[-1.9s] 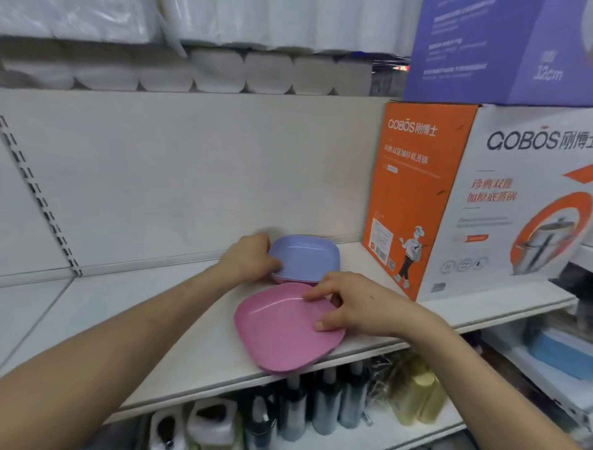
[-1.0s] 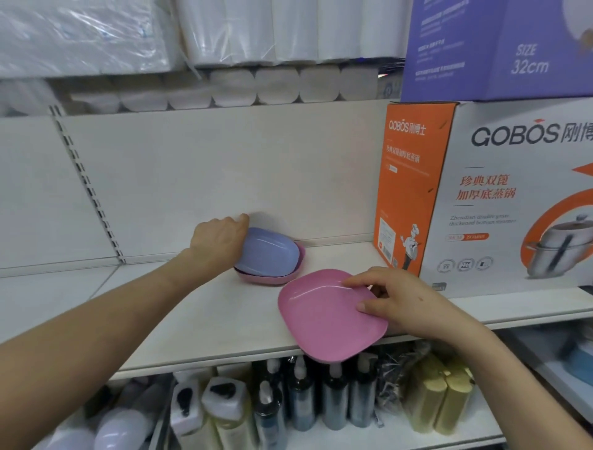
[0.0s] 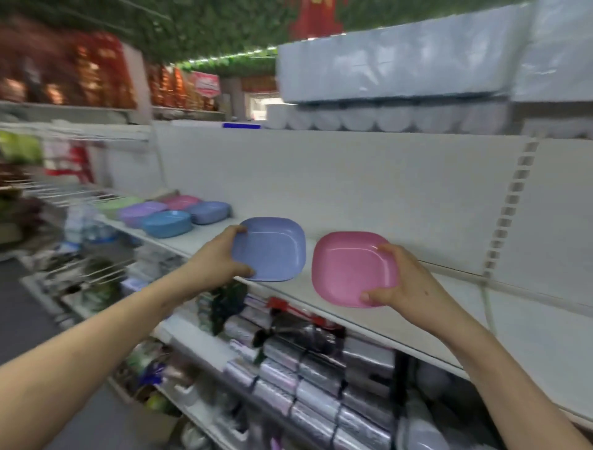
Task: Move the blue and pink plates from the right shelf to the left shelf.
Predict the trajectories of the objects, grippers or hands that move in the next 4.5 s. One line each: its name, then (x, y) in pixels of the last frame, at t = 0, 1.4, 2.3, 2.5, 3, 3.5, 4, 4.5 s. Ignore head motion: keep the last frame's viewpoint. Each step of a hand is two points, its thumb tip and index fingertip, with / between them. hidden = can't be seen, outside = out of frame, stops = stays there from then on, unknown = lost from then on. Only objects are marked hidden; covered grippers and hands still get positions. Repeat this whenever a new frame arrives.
periwinkle blue plate: (269, 249) (93, 199) (129, 184) (137, 181) (135, 185) (162, 191) (209, 208) (209, 209)
pink plate: (354, 269) (126, 194) (167, 195) stops
left hand: (255, 271)/(247, 229) (69, 203)/(74, 180) (111, 188)/(117, 170) (120, 185)/(126, 168) (116, 187)/(128, 171) (141, 193)/(164, 181) (191, 209)/(207, 196) (203, 212)/(216, 202)
right hand: (363, 298)/(372, 248) (126, 209)/(147, 182) (167, 204)/(188, 192) (169, 207)/(188, 204) (169, 191)/(187, 188) (141, 195)/(155, 189) (170, 211)/(180, 204) (230, 233)/(240, 226)

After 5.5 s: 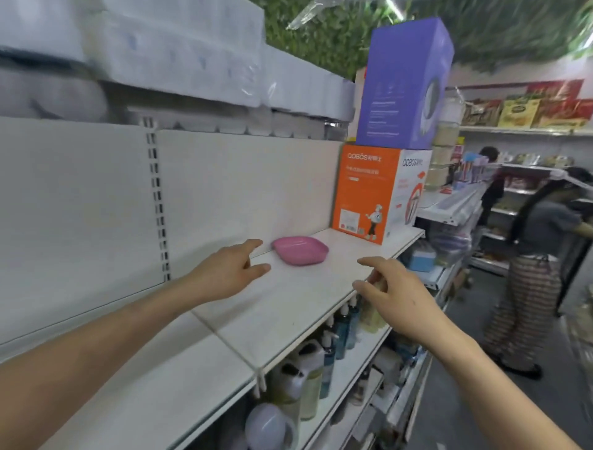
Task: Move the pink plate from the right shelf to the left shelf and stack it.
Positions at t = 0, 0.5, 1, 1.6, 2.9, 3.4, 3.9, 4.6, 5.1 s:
pink plate: (300, 250) (300, 250) (288, 256) (204, 286) hidden hidden hidden hidden hidden
left hand: (269, 263)/(262, 239) (285, 246)/(272, 231) (269, 254)/(250, 242) (150, 321)/(109, 304) unknown
right hand: (356, 278)/(357, 257) (340, 245)/(336, 236) (309, 253)/(304, 251) (230, 293)/(208, 254) unknown

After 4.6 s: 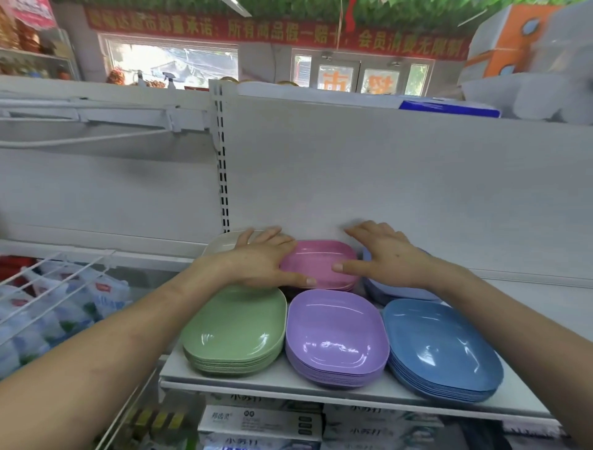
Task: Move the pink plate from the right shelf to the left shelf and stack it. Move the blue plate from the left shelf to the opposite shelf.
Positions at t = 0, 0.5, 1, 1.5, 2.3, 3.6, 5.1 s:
stack of sky-blue plates: (441, 349) (441, 349) (441, 349) (441, 349) (441, 349) (441, 349) outside
left hand: (313, 282)/(296, 240) (312, 285)/(298, 241) (395, 290)/(374, 242) (392, 287)/(370, 250) (229, 273)/(228, 242) (421, 381)/(396, 288) outside
right hand: (335, 266)/(342, 230) (335, 283)/(333, 246) (422, 291)/(421, 244) (426, 282)/(421, 244) (259, 274)/(261, 241) (475, 355)/(463, 289) outside

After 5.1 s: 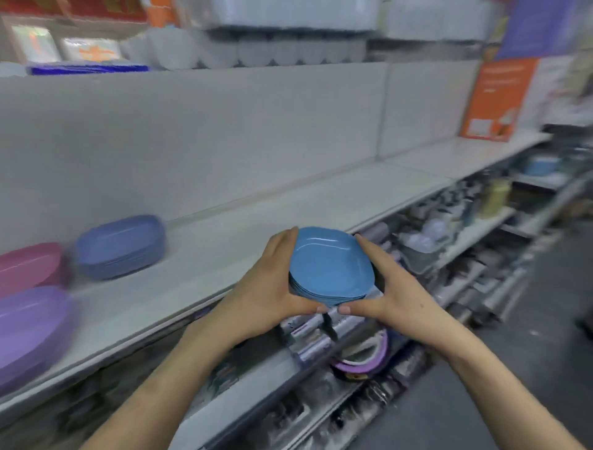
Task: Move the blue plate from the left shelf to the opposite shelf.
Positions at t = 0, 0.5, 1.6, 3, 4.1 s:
stack of sky-blue plates: (331, 265) outside hidden hidden hidden
left hand: (326, 307)/(319, 235) outside/(559, 430) unknown
right hand: (335, 307)/(348, 231) outside unknown

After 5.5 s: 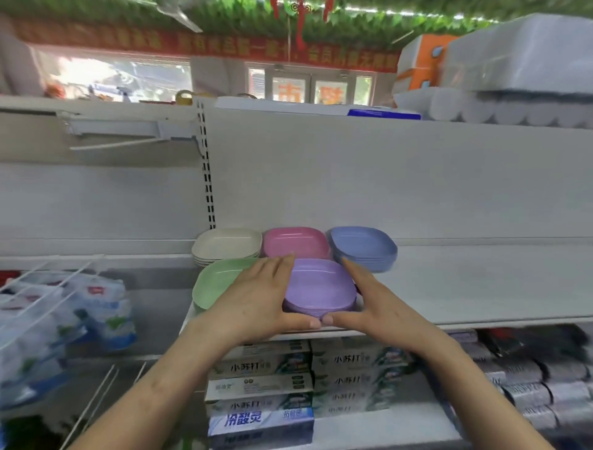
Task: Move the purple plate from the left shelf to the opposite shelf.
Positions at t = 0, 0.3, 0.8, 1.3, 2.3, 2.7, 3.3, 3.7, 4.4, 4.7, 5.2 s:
stack of purple plates: (319, 287) (322, 287) (393, 289) outside hidden hidden hidden hidden hidden hidden hidden
left hand: (318, 321)/(291, 250) (321, 321)/(290, 258) (401, 333)/(387, 272) outside unknown
right hand: (322, 315)/(326, 260) (324, 318)/(325, 262) (399, 329)/(415, 275) outside unknown

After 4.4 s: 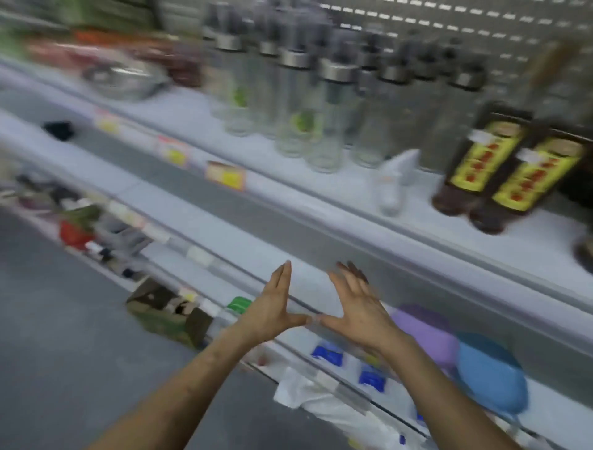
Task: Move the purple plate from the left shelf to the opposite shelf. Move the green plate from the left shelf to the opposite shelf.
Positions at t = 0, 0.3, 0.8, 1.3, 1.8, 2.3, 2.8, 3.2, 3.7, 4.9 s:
stack of green plates: hidden hidden hidden hidden hidden hidden hidden hidden outside (344, 306)
left hand: (299, 314)/(269, 258) (58, 341)/outside unknown
right hand: (300, 313)/(316, 264) (61, 339)/(79, 276) unknown

